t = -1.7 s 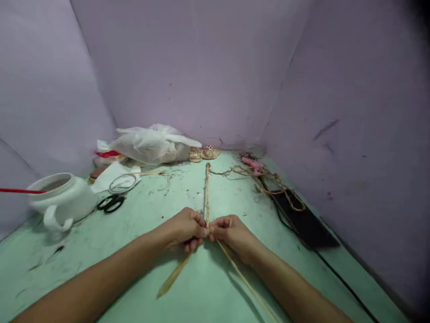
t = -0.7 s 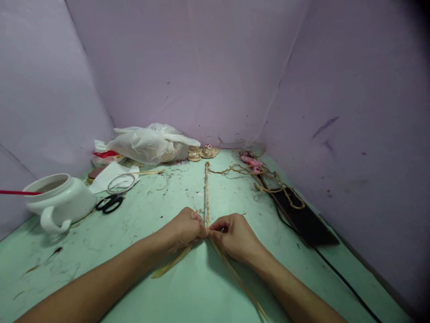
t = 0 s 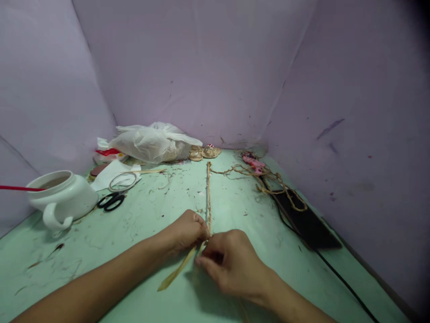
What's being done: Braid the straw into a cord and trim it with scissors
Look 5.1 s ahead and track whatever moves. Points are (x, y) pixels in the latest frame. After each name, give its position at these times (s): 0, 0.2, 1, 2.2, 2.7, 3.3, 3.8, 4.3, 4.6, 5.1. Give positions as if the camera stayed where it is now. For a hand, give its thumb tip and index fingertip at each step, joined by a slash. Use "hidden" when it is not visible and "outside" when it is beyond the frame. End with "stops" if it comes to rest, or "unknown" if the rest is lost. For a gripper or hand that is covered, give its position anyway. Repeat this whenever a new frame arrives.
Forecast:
left hand: (206, 240)/(206, 239) (208, 234)/(205, 235) (204, 239)/(202, 241) (201, 234)/(204, 239) (197, 235)/(194, 245) (204, 227)/(204, 230) (203, 234)/(200, 240) (199, 239)/(202, 243) (201, 240)/(202, 246) (202, 237)/(203, 242)
right hand: (205, 253)/(209, 263) (220, 213)/(219, 217) (233, 268)/(241, 272) (203, 229)/(207, 237) (207, 230)/(207, 238) (202, 225)/(208, 236) (205, 234)/(207, 236) (211, 245)/(209, 252) (210, 260)/(201, 256) (206, 230)/(208, 237)

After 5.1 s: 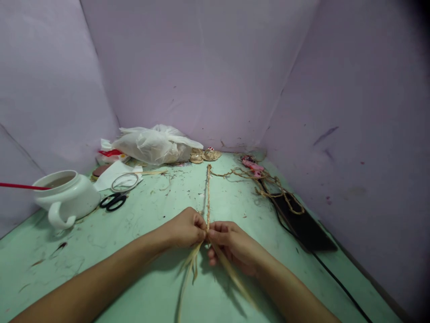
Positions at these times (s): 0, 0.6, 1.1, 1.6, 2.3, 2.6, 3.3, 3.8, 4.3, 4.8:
left hand: (203, 237)/(204, 243) (201, 239)/(200, 248) (210, 262)/(213, 262) (208, 242)/(210, 246) (203, 248)/(206, 250) (205, 249)/(204, 250) (208, 248)/(203, 253) (208, 254)/(202, 267) (206, 234)/(203, 243) (205, 247)/(203, 252)
right hand: (207, 230)/(209, 238) (210, 238)/(210, 242) (205, 234)/(208, 238) (205, 236)/(210, 243) (215, 256)/(213, 262) (211, 266)/(205, 263) (212, 245)/(211, 248) (210, 242)/(213, 242) (208, 241)/(212, 242) (213, 247)/(212, 247)

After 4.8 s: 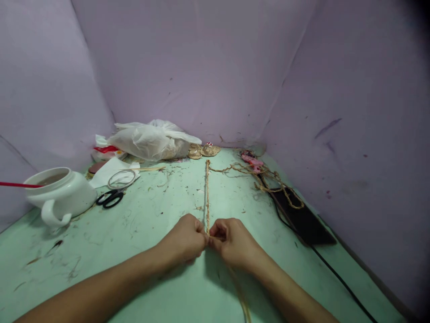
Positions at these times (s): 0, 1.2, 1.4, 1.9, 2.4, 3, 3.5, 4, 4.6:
left hand: (203, 243)/(201, 248) (205, 245)/(204, 249) (202, 247)/(200, 251) (199, 253)/(193, 266) (211, 258)/(201, 272) (202, 250)/(201, 252) (203, 248)/(201, 253) (207, 250)/(202, 253) (204, 244)/(196, 252)
right hand: (211, 243)/(211, 243) (209, 236)/(211, 245) (209, 241)/(212, 245) (208, 242)/(209, 246) (204, 241)/(207, 245) (209, 247)/(209, 249) (211, 255)/(212, 264) (208, 248)/(211, 258) (209, 244)/(212, 246)

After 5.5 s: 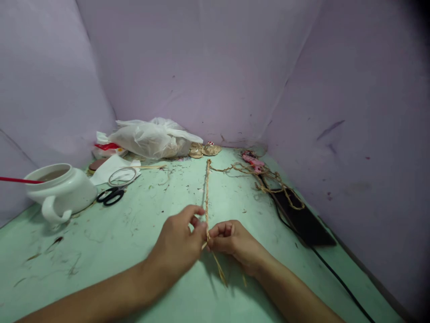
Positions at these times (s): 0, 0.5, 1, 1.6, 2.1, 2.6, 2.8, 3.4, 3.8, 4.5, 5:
left hand: (207, 232)/(207, 230) (202, 248)/(200, 254) (202, 251)/(199, 255) (209, 255)/(204, 259) (211, 250)/(207, 260) (203, 247)/(200, 261) (202, 271)/(203, 276) (202, 233)/(207, 233) (204, 251)/(202, 259) (204, 254)/(204, 263) (212, 252)/(207, 260)
right hand: (207, 247)/(207, 245) (210, 248)/(208, 251) (216, 256)/(217, 267) (214, 253)/(219, 265) (209, 249)/(213, 252) (209, 247)/(213, 250) (207, 246)/(212, 249) (206, 244)/(211, 245) (212, 253)/(212, 250) (217, 268)/(216, 280) (218, 236)/(218, 246)

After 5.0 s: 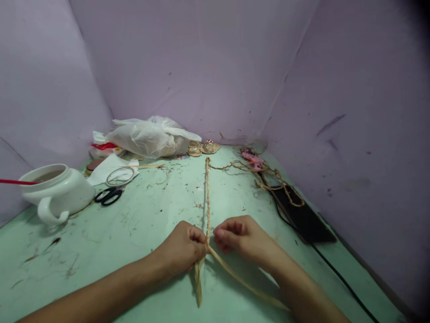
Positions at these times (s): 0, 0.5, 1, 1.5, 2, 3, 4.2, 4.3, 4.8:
left hand: (211, 251)/(206, 259) (206, 253)/(208, 264) (201, 256)/(193, 271) (212, 263)/(204, 276) (209, 255)/(209, 262) (204, 255)/(203, 263) (207, 260)/(203, 275) (206, 270)/(206, 280) (208, 249)/(207, 252)
right hand: (216, 235)/(216, 244) (205, 252)/(207, 257) (204, 247)/(208, 250) (205, 248)/(210, 252) (207, 255)/(211, 251) (214, 270)/(210, 278) (210, 251)/(215, 253) (209, 249)/(214, 252) (211, 255)/(212, 248)

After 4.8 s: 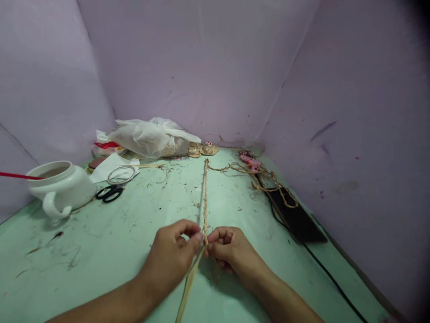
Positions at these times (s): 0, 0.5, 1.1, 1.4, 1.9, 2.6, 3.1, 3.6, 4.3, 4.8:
braided straw cord with loose strands: (205, 219) (204, 219) (206, 220) (207, 220) (207, 220) (205, 221) (206, 220) (208, 216) (191, 194) (198, 174)
left hand: (205, 244)/(204, 248) (198, 252)/(198, 259) (200, 256)/(203, 263) (206, 251)/(203, 263) (204, 253)/(197, 271) (206, 254)/(202, 270) (200, 238)/(201, 239) (211, 239)/(213, 244) (185, 202)/(176, 212) (173, 127)/(172, 137)
right hand: (207, 250)/(208, 244) (208, 251)/(206, 254) (211, 276)/(212, 287) (213, 235)/(210, 243) (205, 250)/(211, 254) (205, 255)/(207, 251) (207, 251)/(206, 251) (205, 241)/(206, 244) (188, 203)/(171, 202) (201, 165)/(201, 171)

